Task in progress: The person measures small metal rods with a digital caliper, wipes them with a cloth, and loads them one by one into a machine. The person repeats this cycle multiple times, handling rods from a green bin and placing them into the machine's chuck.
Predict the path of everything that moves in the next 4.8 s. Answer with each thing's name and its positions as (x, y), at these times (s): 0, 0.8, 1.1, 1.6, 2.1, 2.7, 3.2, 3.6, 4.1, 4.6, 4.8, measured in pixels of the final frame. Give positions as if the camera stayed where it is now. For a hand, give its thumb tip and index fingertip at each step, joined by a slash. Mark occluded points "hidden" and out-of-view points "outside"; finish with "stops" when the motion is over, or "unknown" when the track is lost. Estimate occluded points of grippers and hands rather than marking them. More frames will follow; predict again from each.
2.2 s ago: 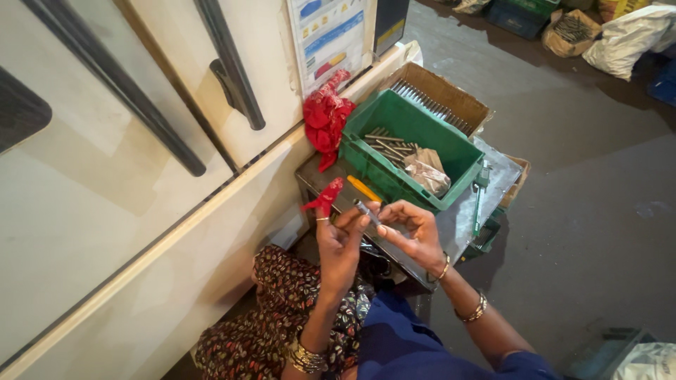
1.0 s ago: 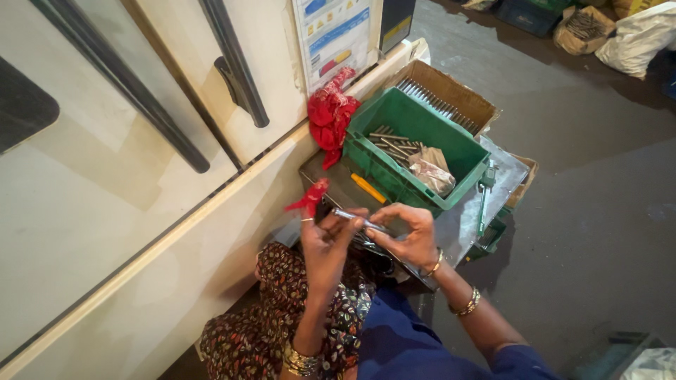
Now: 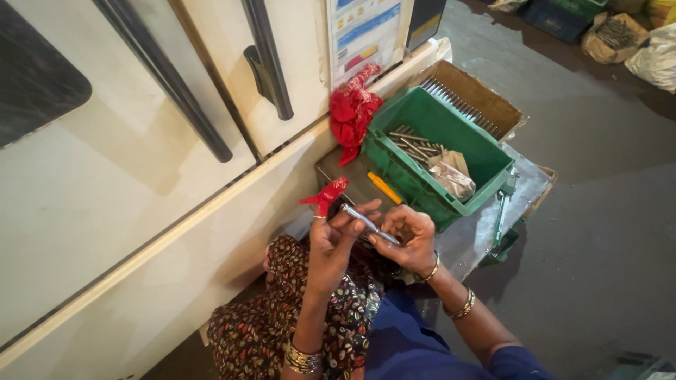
shiny hollow metal rod: (370, 225) (366, 226) (361, 225) (359, 224) (358, 219) (360, 224) (364, 225) (366, 224) (374, 223) (338, 212) (351, 208)
left hand: (358, 221)/(345, 187) (361, 224)/(335, 190) (367, 228)/(351, 204) (359, 223)/(336, 190) (354, 221)/(326, 186) (357, 220)/(326, 188) (361, 223)/(331, 189) (365, 223)/(341, 196) (369, 224)/(344, 193) (325, 213)/(302, 192) (337, 205)/(319, 188)
right hand: (372, 237)/(384, 227) (370, 240)/(380, 221) (369, 239)/(374, 227) (369, 252)/(378, 225) (368, 236)/(370, 217) (366, 243)/(375, 229) (368, 239)/(377, 227) (370, 239)/(380, 232) (373, 240)/(398, 246) (386, 236)/(383, 214) (381, 237)/(375, 212)

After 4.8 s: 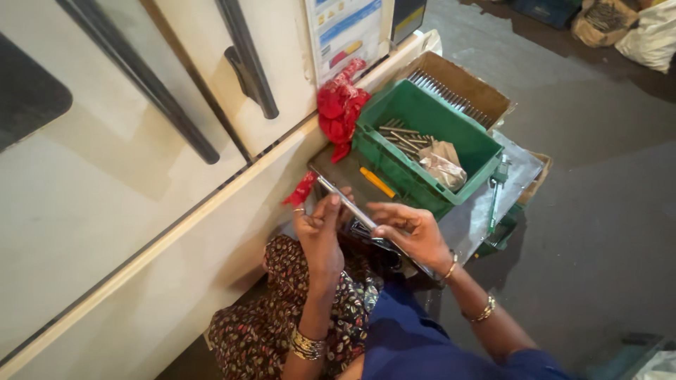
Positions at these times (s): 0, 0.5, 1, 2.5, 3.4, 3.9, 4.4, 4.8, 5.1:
shiny hollow metal rod: (348, 203) (363, 215) (367, 218) hidden hidden (367, 216) (331, 221) (299, 226) (339, 270)
stained beige wiping cloth: (443, 165) (443, 165) (443, 165) (391, 195) (352, 269) (360, 252) (354, 210) (379, 202) (425, 153)
left hand: (333, 200)/(316, 184) (351, 202)/(350, 197) (352, 203)/(354, 198) (373, 204)/(357, 170) (345, 205)/(355, 204) (362, 210)/(360, 187) (348, 209)/(327, 202) (263, 219)/(252, 215) (331, 238)/(340, 233)
right hand: (379, 231)/(371, 206) (374, 227)/(371, 212) (372, 230)/(370, 211) (408, 197)/(404, 175) (351, 241)/(337, 234) (364, 213)/(341, 216) (372, 206)/(350, 193) (393, 191)/(391, 170) (496, 133)/(496, 121)

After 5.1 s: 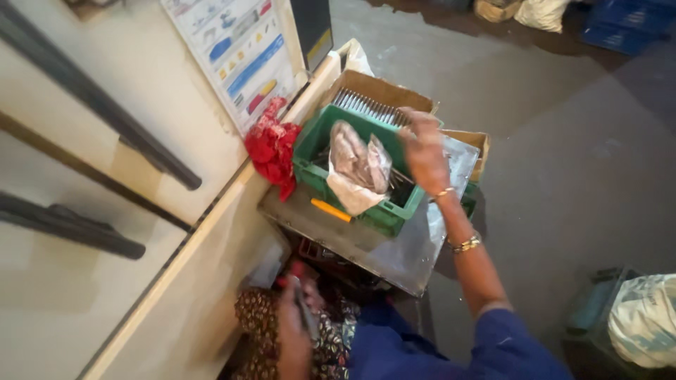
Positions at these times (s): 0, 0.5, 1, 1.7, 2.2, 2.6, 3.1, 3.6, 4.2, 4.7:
shiny hollow metal rod: (305, 310) (341, 323) (320, 316) (289, 301) (255, 299) (250, 329) (245, 334) (256, 336) (260, 342) (249, 328)
green digital caliper: (440, 176) (443, 169) (441, 170) (475, 131) (297, 250) (287, 270) (286, 271) (287, 280) (290, 291) (284, 272)
left hand: (288, 280)/(296, 271) (337, 301)/(353, 300) (297, 296)/(323, 289) (268, 287)/(298, 277) (233, 313)/(253, 281) (228, 341)/(253, 327) (226, 350)/(254, 316) (240, 343)/(260, 318) (245, 353)/(264, 317) (262, 334)/(231, 305)
right hand: (412, 136)/(410, 123) (436, 176)/(458, 177) (435, 173)/(454, 173) (465, 143)/(480, 136) (292, 276)/(279, 238) (286, 298)/(265, 261) (292, 308)/(267, 265) (290, 320)/(264, 273) (292, 330)/(263, 283) (285, 309)/(264, 263)

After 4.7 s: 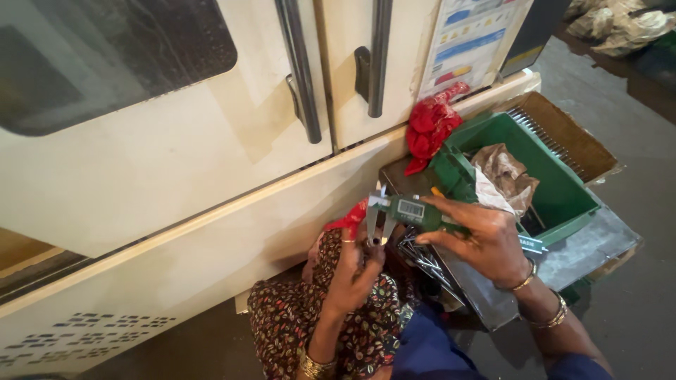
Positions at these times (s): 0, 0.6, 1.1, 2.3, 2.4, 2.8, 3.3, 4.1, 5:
shiny hollow metal rod: (374, 244) (357, 233) (390, 249) (369, 233) (365, 233) (363, 234) (364, 238) (359, 264) (362, 274)
green digital caliper: (430, 216) (432, 203) (405, 222) (400, 218) (401, 218) (400, 225) (401, 225) (405, 233) (407, 232)
left hand: (381, 254)/(370, 218) (365, 238)/(357, 235) (388, 265)/(389, 251) (360, 244)/(344, 225) (356, 245)/(333, 221) (353, 246)/(351, 231) (351, 246)/(350, 231) (346, 261)/(351, 232) (347, 262)/(362, 251)
right hand: (423, 242)/(427, 197) (425, 224)/(433, 189) (402, 243)/(399, 209) (400, 235)/(404, 209) (400, 234)/(404, 209) (401, 244)/(403, 217) (399, 247)/(403, 214) (401, 260)/(403, 216) (401, 258)/(403, 214)

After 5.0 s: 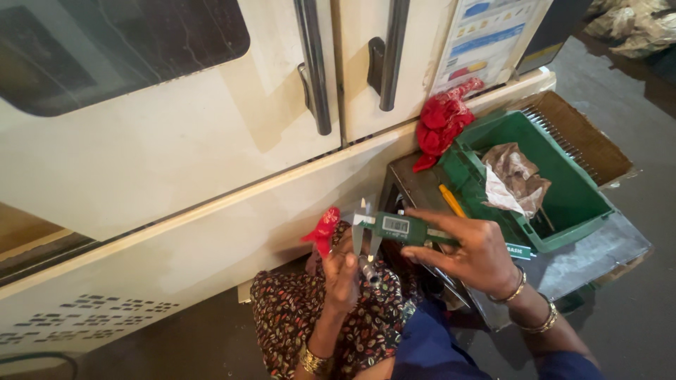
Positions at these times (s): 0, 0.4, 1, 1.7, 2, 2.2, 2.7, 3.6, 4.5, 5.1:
shiny hollow metal rod: (368, 270) (372, 259) (371, 261) (369, 264) (383, 248) (399, 244) (423, 220) (443, 211) (600, 168) hidden
green digital caliper: (416, 230) (418, 224) (419, 229) (422, 233) (454, 231) (480, 230) (643, 262) (548, 270) stops
left hand: (353, 258)/(368, 247) (357, 250)/(361, 228) (359, 253)/(370, 239) (357, 257)/(345, 228) (381, 254)/(368, 228) (398, 247)/(381, 218) (424, 233)/(411, 203) (433, 220)/(429, 211) (291, 165)/(258, 156) unknown
right hand: (409, 256)/(413, 212) (414, 244)/(421, 208) (414, 254)/(424, 216) (413, 260)/(428, 220) (438, 252)/(456, 215) (465, 249)/(488, 218) (630, 264)/(643, 270) (539, 214)/(538, 204) (590, 159)/(601, 168) (575, 179)/(579, 176)

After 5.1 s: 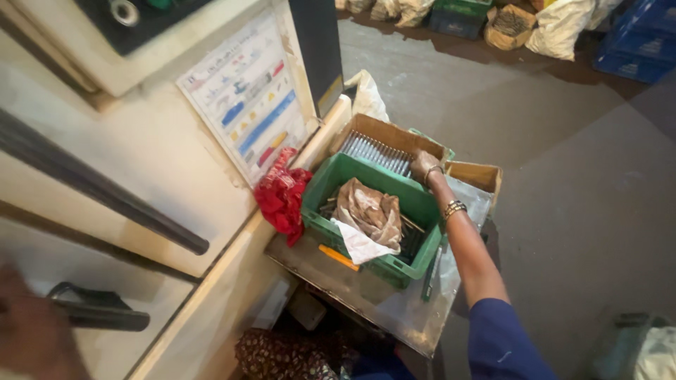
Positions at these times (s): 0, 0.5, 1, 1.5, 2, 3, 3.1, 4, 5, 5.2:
stained beige wiping cloth: (367, 220) (367, 220) (368, 218) (371, 217) (370, 213) (380, 209) (398, 184) (394, 221) stops
cream sliding machine door with window and bar handle: (90, 311) (25, 354) (14, 358) (11, 359) (9, 361) (3, 368) (1, 369) outside outside outside
right hand: (410, 161)/(412, 155) (382, 168)/(385, 152) (333, 218)/(332, 194) (338, 212)/(343, 196) (351, 200)/(342, 188) (378, 173)/(383, 163) (395, 164)/(401, 153) (329, 210)/(338, 209) stops

